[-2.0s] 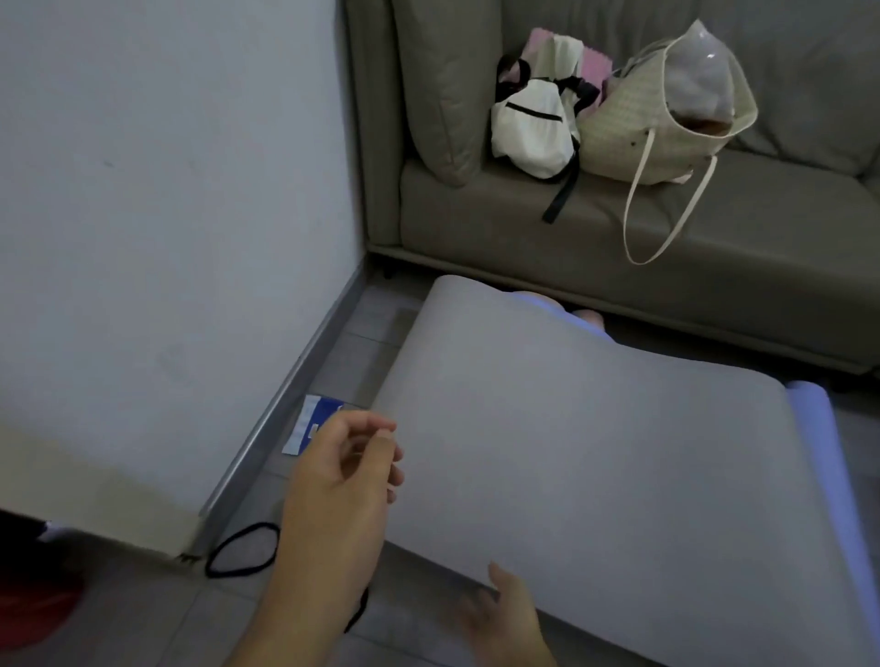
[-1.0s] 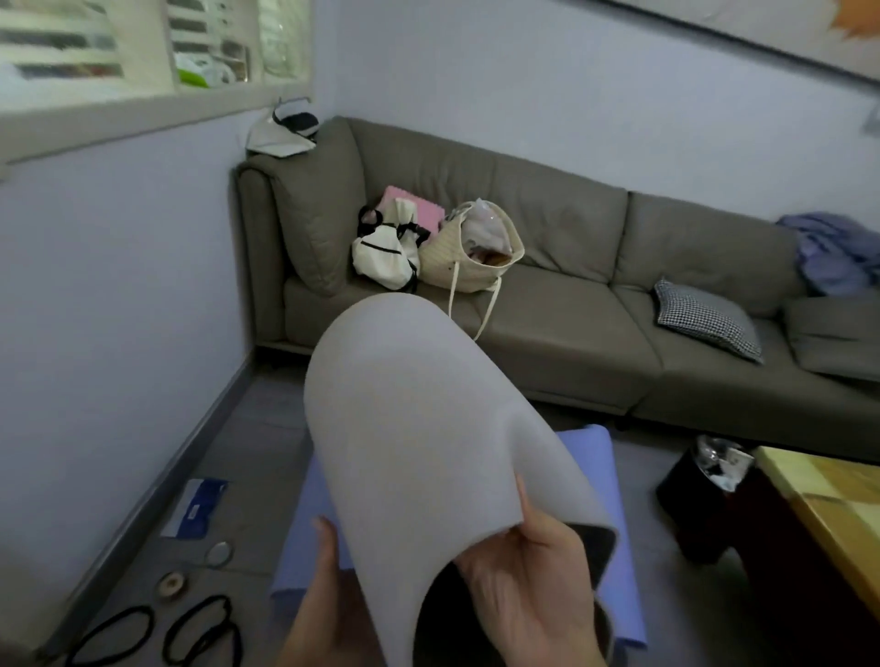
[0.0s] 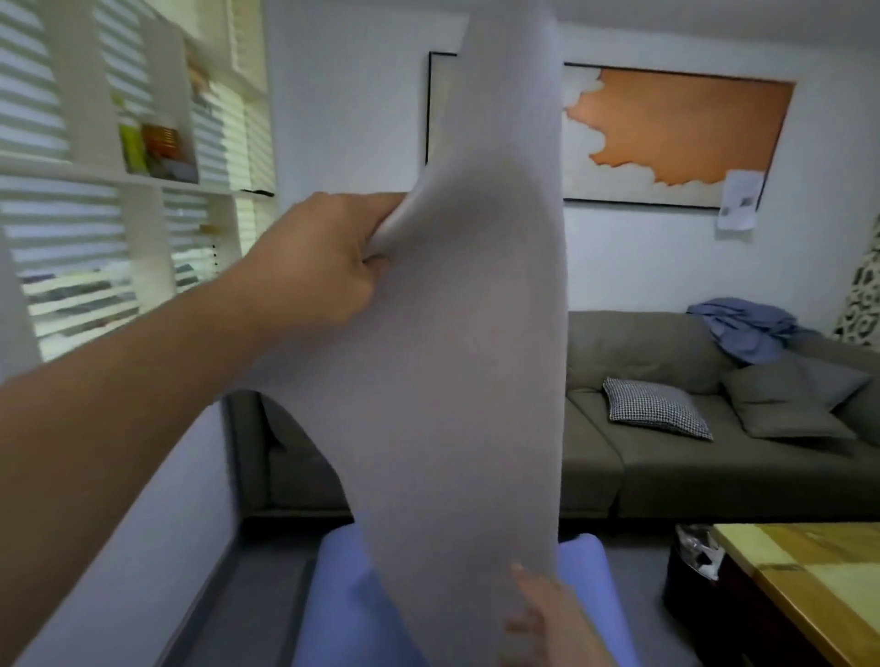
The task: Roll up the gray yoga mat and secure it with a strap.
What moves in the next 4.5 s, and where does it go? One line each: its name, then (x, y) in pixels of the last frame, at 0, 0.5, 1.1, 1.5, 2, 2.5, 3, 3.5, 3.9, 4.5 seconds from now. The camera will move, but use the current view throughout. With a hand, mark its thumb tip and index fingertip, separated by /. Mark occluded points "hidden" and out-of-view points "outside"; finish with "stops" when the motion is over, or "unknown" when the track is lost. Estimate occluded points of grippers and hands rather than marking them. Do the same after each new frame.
gray yoga mat: (461, 358) (558, 144) (409, 564) outside outside outside outside outside outside outside
left hand: (377, 256)/(422, 216) outside (295, 571)/(401, 536) outside outside outside outside outside outside outside
right hand: (510, 568)/(502, 593) (553, 248)/(517, 253) outside outside outside outside outside outside outside outside

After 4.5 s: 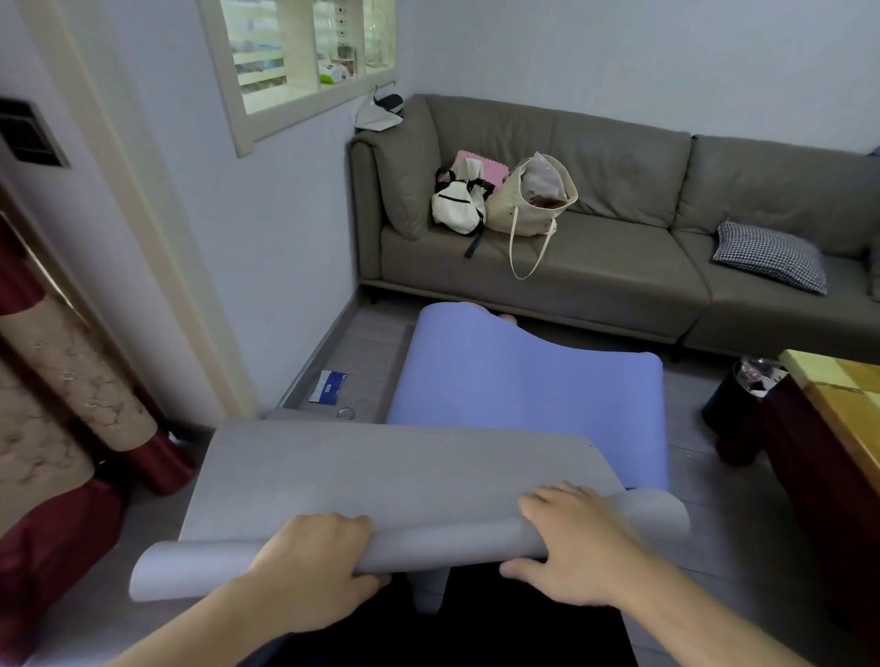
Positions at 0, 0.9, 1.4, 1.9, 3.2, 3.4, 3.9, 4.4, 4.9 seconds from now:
gray yoga mat: (419, 512) (420, 515) (417, 514) (422, 513) (420, 508) (422, 513) (420, 503) (425, 490) (425, 482)
left hand: (393, 569)/(366, 549) (380, 566)/(354, 541) (380, 567)/(369, 535) (388, 547)/(383, 527) (361, 549)/(375, 527) (373, 562)/(380, 526) (375, 535)/(387, 517) (380, 529)/(395, 500) (361, 552)/(382, 508)
right hand: (498, 565)/(535, 531) (495, 578)/(542, 552) (488, 573)/(510, 544) (496, 559)/(490, 536) (494, 555)/(485, 528) (502, 558)/(486, 528) (490, 554)/(481, 522) (489, 531)/(478, 513) (492, 514)/(482, 499)

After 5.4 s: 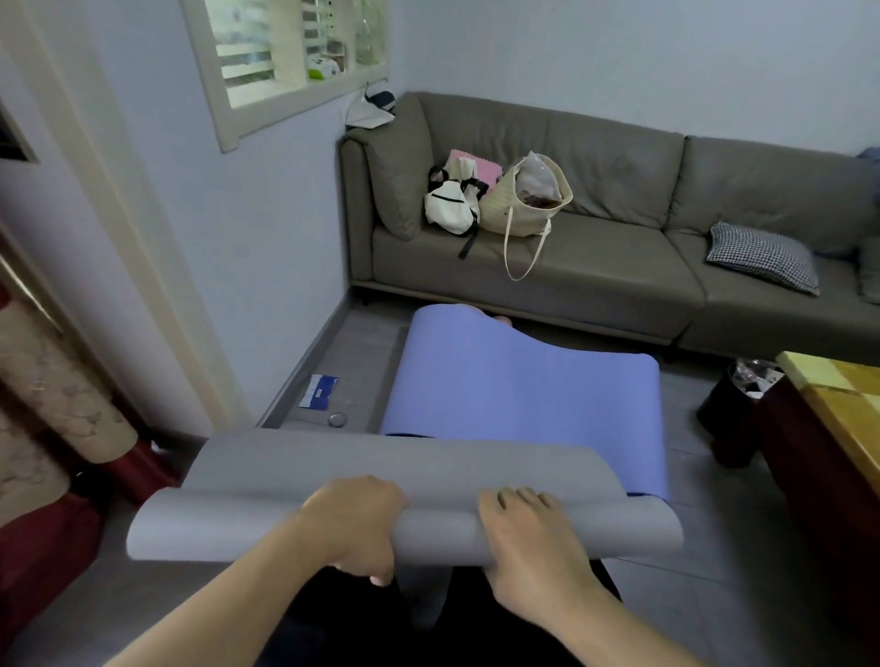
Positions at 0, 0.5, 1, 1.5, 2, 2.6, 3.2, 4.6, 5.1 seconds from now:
gray yoga mat: (424, 512) (421, 498) (421, 488) (424, 485) (429, 512) (429, 513) (432, 497) (427, 493) (425, 489)
left hand: (380, 564)/(389, 522) (376, 535)/(386, 500) (382, 514)/(392, 484) (373, 515)/(384, 481) (375, 584)/(385, 536) (391, 556)/(394, 509) (393, 550)/(401, 490) (406, 535)/(402, 482) (402, 538)/(401, 487)
right hand: (498, 575)/(491, 530) (492, 566)/(485, 520) (485, 545)/(478, 496) (499, 521)/(489, 487) (500, 567)/(498, 520) (505, 570)/(497, 529) (512, 542)/(499, 499) (492, 546)/(490, 500) (484, 532)/(480, 487)

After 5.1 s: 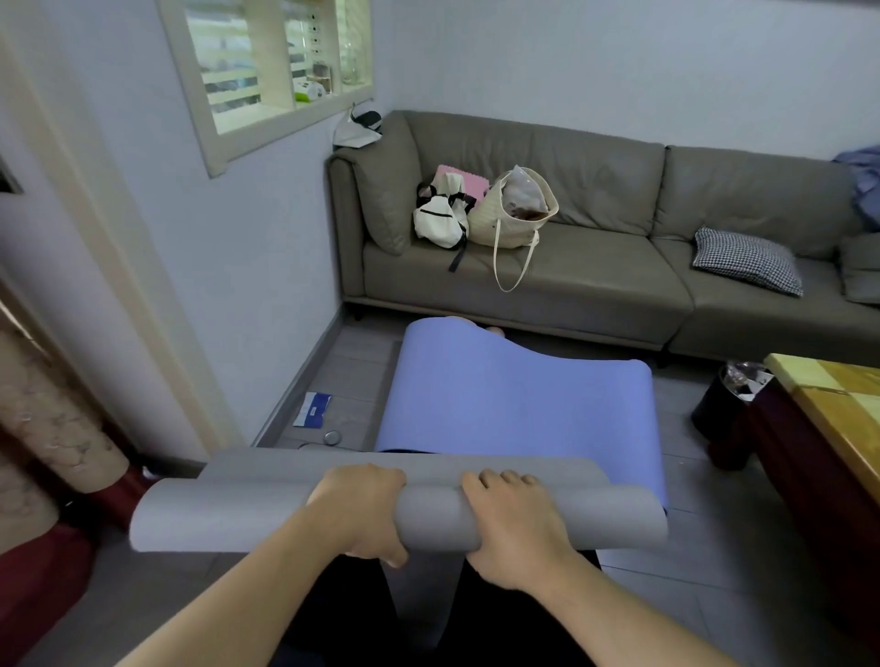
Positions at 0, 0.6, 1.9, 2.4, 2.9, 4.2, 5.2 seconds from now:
gray yoga mat: (419, 507) (419, 507) (415, 511) (412, 517) (411, 510) (404, 523) (410, 488)
left hand: (397, 559)/(395, 506) (395, 539)/(392, 489) (381, 550)/(391, 496) (386, 576)/(392, 517) (395, 555)/(398, 504) (375, 575)/(384, 515) (384, 512)/(388, 460)
right hand: (479, 549)/(474, 503) (479, 543)/(471, 493) (457, 553)/(454, 494) (470, 553)/(460, 505) (453, 559)/(447, 482) (448, 571)/(445, 500) (454, 517)/(442, 458)

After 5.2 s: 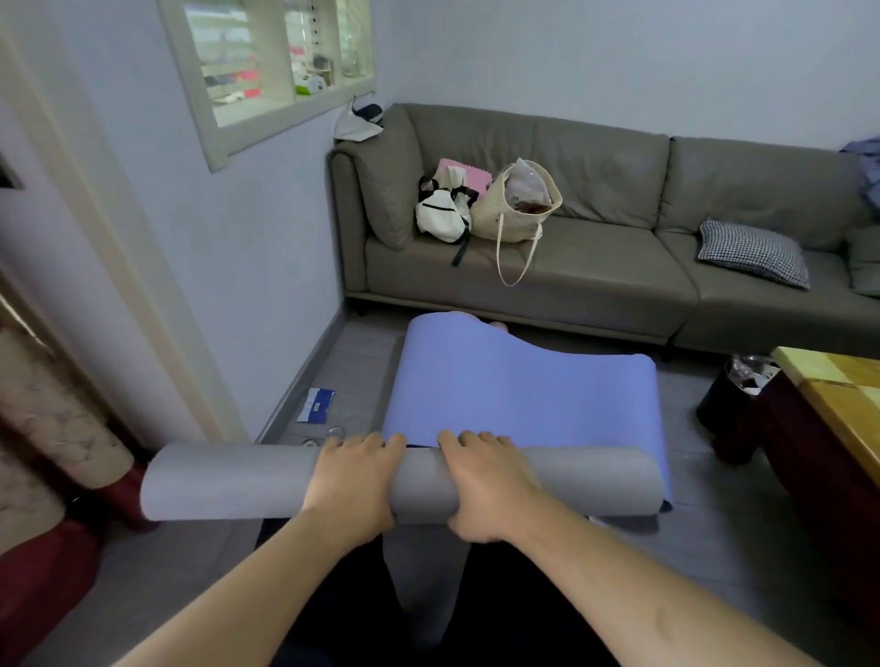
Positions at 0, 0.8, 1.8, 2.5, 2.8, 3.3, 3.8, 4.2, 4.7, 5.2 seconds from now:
gray yoga mat: (415, 483) (413, 506) (418, 472) (418, 481) (417, 481) (416, 495) (420, 485) (420, 476) (417, 489) (418, 477)
left hand: (389, 508)/(392, 456) (387, 557)/(394, 494) (390, 501)/(398, 448) (389, 518)/(395, 456) (394, 518)/(399, 450) (394, 547)/(396, 483) (402, 531)/(402, 464) (392, 534)/(396, 449) (399, 547)/(396, 481) (400, 526)/(407, 451)
right hand: (460, 512)/(447, 453) (455, 554)/(447, 476) (465, 501)/(448, 445) (464, 529)/(450, 456) (482, 532)/(459, 453) (461, 555)/(447, 462) (457, 538)/(444, 460) (467, 527)/(454, 454) (458, 554)/(451, 464) (461, 527)/(443, 463)

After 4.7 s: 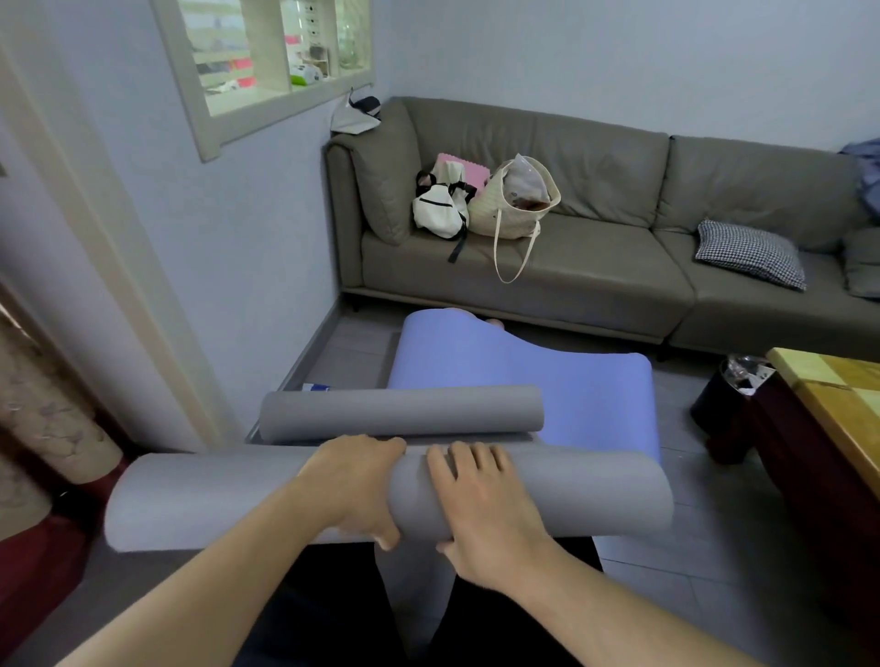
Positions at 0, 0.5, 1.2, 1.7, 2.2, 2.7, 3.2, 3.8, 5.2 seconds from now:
gray yoga mat: (408, 488) (410, 476) (408, 477) (410, 470) (411, 485) (412, 472) (410, 465) stops
left hand: (389, 548)/(387, 480) (391, 526)/(400, 449) (390, 536)/(394, 472) (397, 537)/(403, 450) (397, 541)/(394, 476) (394, 531)/(405, 452) (366, 549)/(386, 463) (387, 525)/(399, 431) (401, 527)/(401, 450)
right hand: (450, 554)/(444, 464) (453, 528)/(436, 462) (447, 547)/(440, 454) (437, 524)/(433, 449) (454, 543)/(441, 447) (445, 533)/(435, 442) (452, 535)/(441, 444) (462, 520)/(448, 448) (458, 531)/(441, 437)

